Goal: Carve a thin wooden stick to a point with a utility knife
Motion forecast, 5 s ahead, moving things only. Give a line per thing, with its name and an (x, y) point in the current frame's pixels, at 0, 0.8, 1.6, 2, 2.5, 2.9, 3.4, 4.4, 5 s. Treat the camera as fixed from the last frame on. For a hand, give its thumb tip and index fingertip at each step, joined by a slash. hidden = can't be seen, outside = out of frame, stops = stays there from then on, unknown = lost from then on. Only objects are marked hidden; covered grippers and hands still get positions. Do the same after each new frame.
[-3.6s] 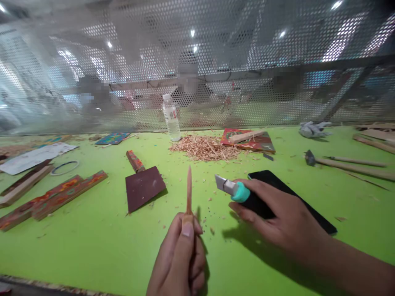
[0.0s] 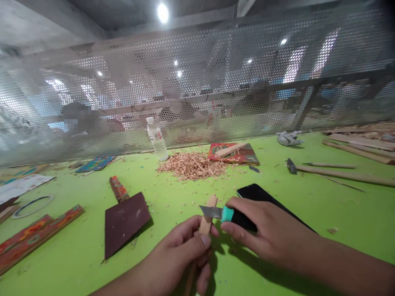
thin wooden stick: (203, 233) (203, 225) (197, 207) (200, 203) (196, 203) (195, 213) (199, 220) (198, 218) (195, 221)
black and teal utility knife: (231, 216) (229, 235) (221, 220) (224, 217) (222, 209) (251, 173) (230, 210) hidden (224, 217)
left hand: (215, 232)/(216, 240) (224, 236)/(215, 243) (213, 217)/(210, 233) (210, 217)/(214, 225) (200, 216)/(208, 221) (201, 221)/(206, 224) (209, 227)/(216, 226) (205, 223)/(211, 230) (209, 224)/(210, 226)
right hand: (221, 226)/(228, 225) (219, 247)/(228, 244) (212, 229)/(217, 225) (214, 227)/(221, 221) (218, 216)/(224, 208) (242, 178)/(243, 173) (222, 218)/(227, 215) unknown

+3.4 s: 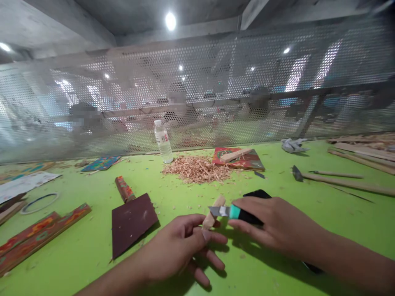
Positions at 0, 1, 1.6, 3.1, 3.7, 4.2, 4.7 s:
black and teal utility knife: (238, 214) hidden (232, 221) (252, 178) (230, 221) (242, 197) (232, 224)
left hand: (219, 230)/(224, 230) (215, 226)/(220, 233) (220, 227)/(219, 229) (217, 224)/(221, 233) (215, 222)/(220, 229) (214, 219)/(219, 229) (216, 223)/(222, 226)

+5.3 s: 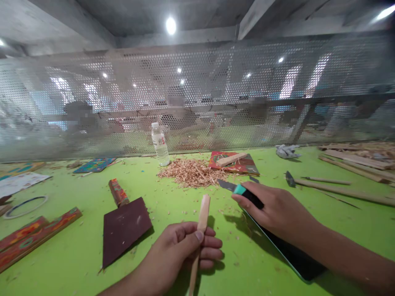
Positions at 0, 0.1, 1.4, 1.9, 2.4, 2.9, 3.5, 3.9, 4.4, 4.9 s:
black and teal utility knife: (243, 192) (242, 194) (229, 219) (248, 183) (227, 222) (234, 210) (240, 186) (238, 197) (230, 229) (243, 190)
left hand: (211, 231)/(216, 236) (211, 230)/(216, 235) (212, 232)/(214, 243) (216, 237)/(216, 251) (215, 233)/(215, 244) (215, 234)/(215, 245) (215, 238)/(217, 248) (214, 237)/(213, 239) (219, 235)/(217, 248) (217, 234)/(216, 248)
right hand: (235, 197)/(243, 198) (233, 202)/(242, 204) (220, 227)/(231, 225) (237, 187)/(242, 191) (218, 230)/(230, 229) (224, 215)/(235, 215) (233, 188)/(242, 194) (228, 202)/(239, 206) (217, 240)/(234, 240) (234, 194)/(244, 202)

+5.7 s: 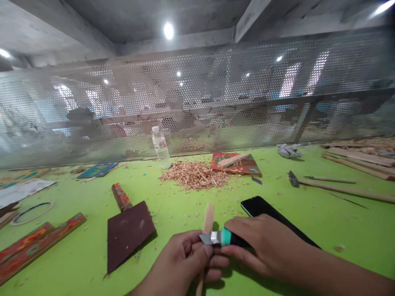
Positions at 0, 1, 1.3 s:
left hand: (221, 242)/(223, 246) (226, 253)/(225, 245) (225, 253)/(226, 247)
right hand: (220, 252)/(230, 245) (225, 251)/(235, 249) (227, 231)/(236, 229)

